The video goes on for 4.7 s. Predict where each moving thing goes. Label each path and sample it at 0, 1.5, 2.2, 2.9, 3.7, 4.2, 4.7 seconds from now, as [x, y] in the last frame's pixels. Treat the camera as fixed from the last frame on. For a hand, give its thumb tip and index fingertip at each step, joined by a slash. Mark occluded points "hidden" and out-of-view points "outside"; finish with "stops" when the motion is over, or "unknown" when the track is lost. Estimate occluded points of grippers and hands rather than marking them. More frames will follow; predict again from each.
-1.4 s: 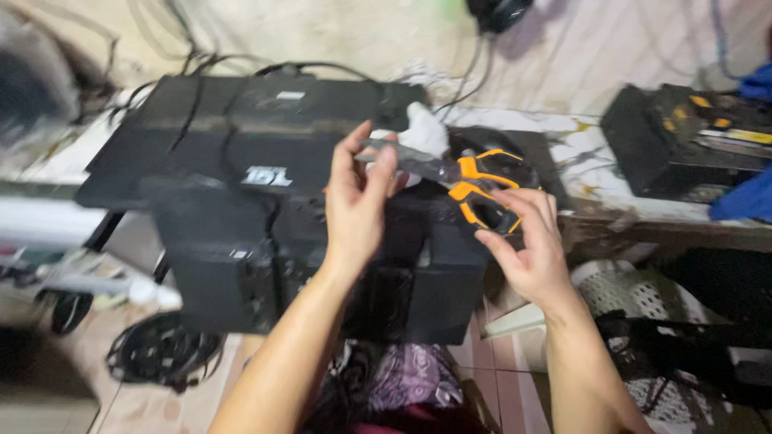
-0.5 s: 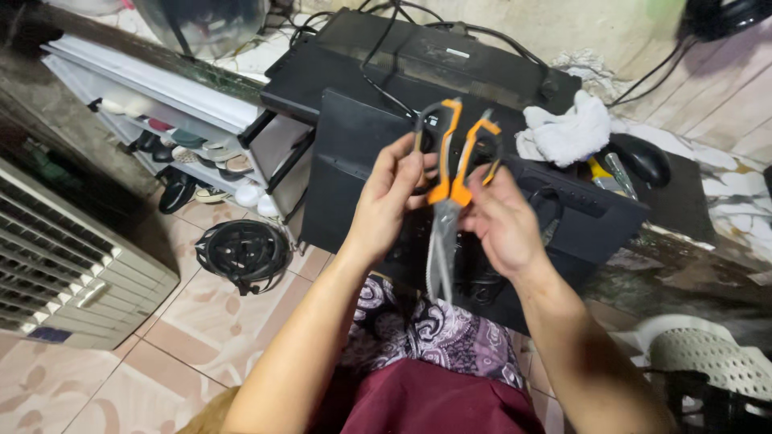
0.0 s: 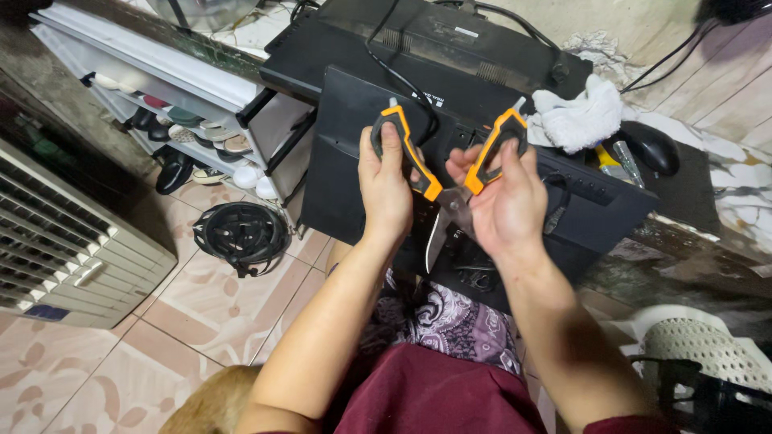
orange and black scissors half with broad blade: [425, 183] [440, 210] [442, 187] [445, 182] [467, 184] [479, 187] [495, 163]
orange and black scissors half with metal-tipped handle: [474, 183] [463, 213] [470, 194] [469, 184] [492, 177] [503, 172] [513, 129]
left hand: [384, 126]/[400, 136] [470, 292]/[422, 194] [483, 258]/[422, 169] [467, 237]/[432, 165] [453, 218]/[448, 196] [474, 253]/[470, 210] [495, 216]/[490, 187]
right hand: [514, 143]/[498, 141] [452, 196]/[452, 174] [455, 175]/[449, 154] [456, 178]/[449, 149] [475, 189]/[504, 170] [459, 157]/[487, 155] [476, 129]/[504, 120]

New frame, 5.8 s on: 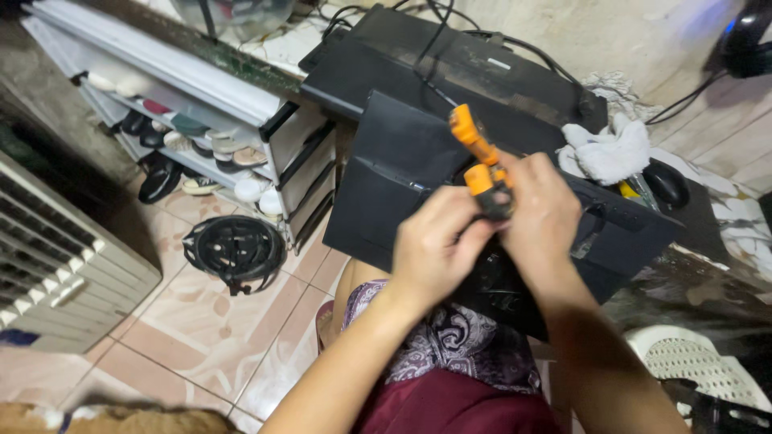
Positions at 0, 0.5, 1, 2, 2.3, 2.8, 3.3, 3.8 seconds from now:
orange and black scissors half with broad blade: [487, 193] [471, 193] [498, 207] [508, 215] [508, 217] [511, 207] [511, 206] [508, 213]
orange and black scissors half with metal-tipped handle: [479, 145] [463, 142] [481, 151] [477, 182] [477, 177] [556, 216] [669, 213] [670, 209]
left hand: [495, 222]/[495, 202] [458, 199]/[487, 140] [524, 241]/[472, 123] [522, 237]/[522, 217] [518, 240]/[523, 219] [516, 221]/[513, 204] [513, 227]/[510, 210] [513, 231]/[509, 214]
right hand: [502, 189]/[499, 156] [486, 196]/[491, 158] [486, 201]/[504, 168] [511, 199]/[526, 183] [508, 206]/[525, 196] [594, 237]/[611, 232] [673, 218]/[681, 215] [693, 198]/[699, 189]

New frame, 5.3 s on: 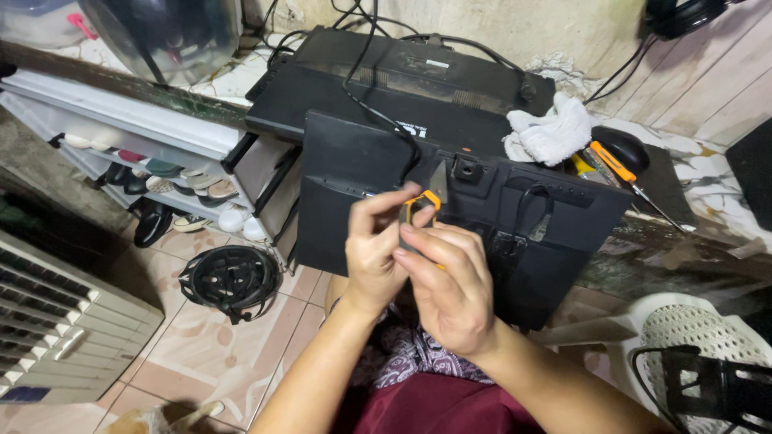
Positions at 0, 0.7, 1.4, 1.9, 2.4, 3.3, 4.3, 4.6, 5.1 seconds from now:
orange and black scissors half with broad blade: [426, 203] [436, 203] [452, 218] [423, 227] [439, 234] [432, 227] [434, 221] [425, 215] [434, 207]
left hand: [433, 221]/[426, 203] [440, 222]/[434, 210] [444, 235]/[432, 223] [435, 226]/[443, 204] [440, 226]/[449, 197] [433, 217]/[432, 203] [438, 214]/[438, 182] [426, 212]/[427, 182] [435, 210]/[432, 196]
right hand: [402, 262]/[401, 244] [423, 256]/[421, 247] [439, 246]/[424, 233] [395, 282]/[377, 276] [416, 249]/[422, 261] [383, 268]/[434, 240] [402, 283]/[420, 249] [396, 273]/[399, 252] [392, 279]/[410, 271]

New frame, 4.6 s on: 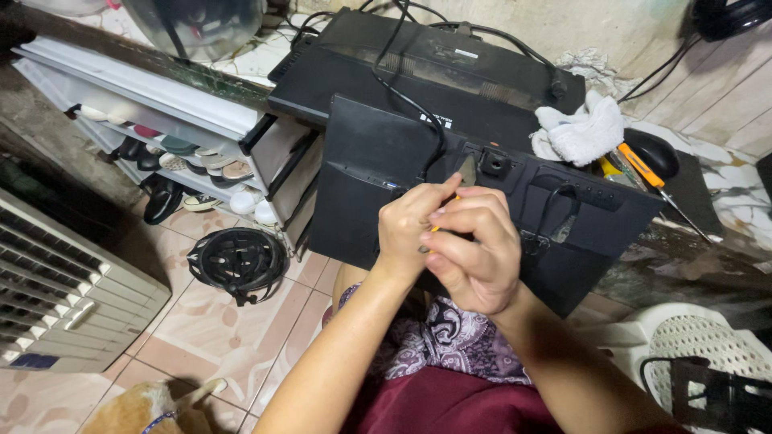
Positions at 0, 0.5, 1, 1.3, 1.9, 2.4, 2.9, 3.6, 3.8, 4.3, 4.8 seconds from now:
orange and black scissors half with broad blade: [456, 205] [463, 198] [508, 193] [500, 193] [507, 180] [478, 186] [493, 214] [491, 213] [487, 205] stops
left hand: [453, 202]/[457, 172] [462, 201]/[460, 187] [488, 193]/[487, 173] [482, 189]/[485, 169] [488, 186]/[484, 170] [472, 190]/[470, 171] [476, 190]/[469, 181] [474, 182]/[480, 168] [471, 178]/[476, 165] [475, 182]/[480, 166] [477, 176]/[475, 169]
right hand: [425, 260]/[430, 239] [419, 266]/[438, 259] [499, 212]/[521, 212] [481, 219]/[504, 219] [520, 190]/[526, 164] [465, 215]/[459, 201] [496, 233]/[481, 228] [493, 226]/[534, 212] [482, 222]/[520, 205] [469, 220]/[511, 216] [477, 216]/[482, 186]

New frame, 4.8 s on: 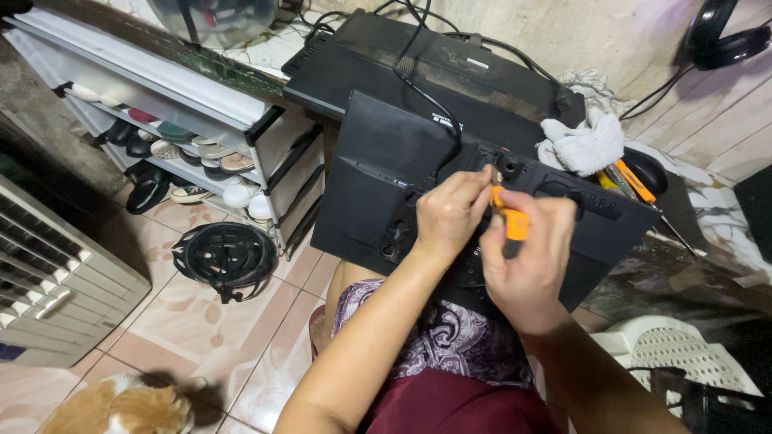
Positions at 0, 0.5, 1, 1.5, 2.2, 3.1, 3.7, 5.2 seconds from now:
orange and black scissors half with broad blade: [504, 205] [485, 212] [573, 245] [613, 224] [586, 228] [582, 202] [579, 201] [572, 215]
left hand: [490, 181]/[489, 175] [482, 179]/[476, 171] [524, 201]/[524, 187] [484, 208]/[482, 169] [487, 217]/[485, 175] [496, 209]/[492, 190] [524, 255]/[518, 249] [529, 197]/[531, 191]
right hand: [495, 217]/[505, 188] [485, 256]/[457, 233] [582, 274]/[577, 261] [627, 242]/[640, 236] [600, 245]/[607, 235] [586, 218]/[604, 203] [593, 211]/[584, 189] [529, 265]/[644, 225]

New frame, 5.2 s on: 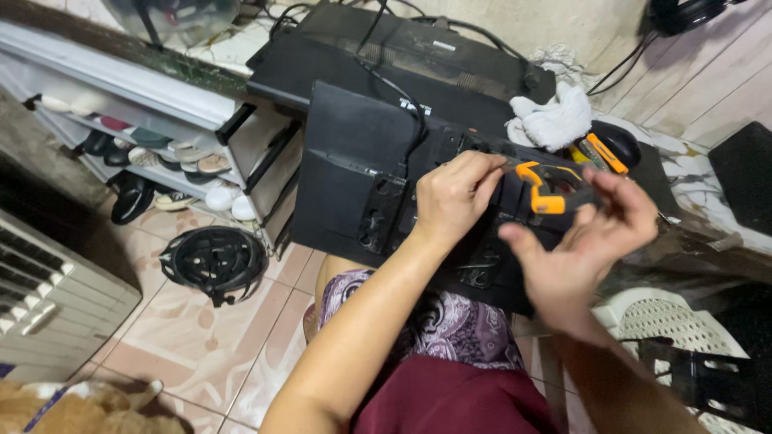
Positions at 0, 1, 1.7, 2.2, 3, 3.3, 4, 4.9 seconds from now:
orange and black scissors half with broad blade: [538, 181] [534, 187] [521, 196] [526, 191] [520, 197] [524, 199] [516, 189] [510, 180]
left hand: [499, 168]/[499, 161] [510, 181]/[504, 174] [501, 174]/[502, 165] [504, 175]/[504, 166] [500, 182]/[493, 177] [495, 178]/[486, 163] [486, 166]/[491, 160] [503, 172]/[497, 128]
right hand: [496, 233]/[604, 184] [531, 204]/[572, 201] [523, 205]/[549, 184] [504, 205]/[538, 183] [538, 203]/[547, 178] [548, 197]/[558, 193] [496, 228]/[555, 191] [493, 214]/[518, 154]

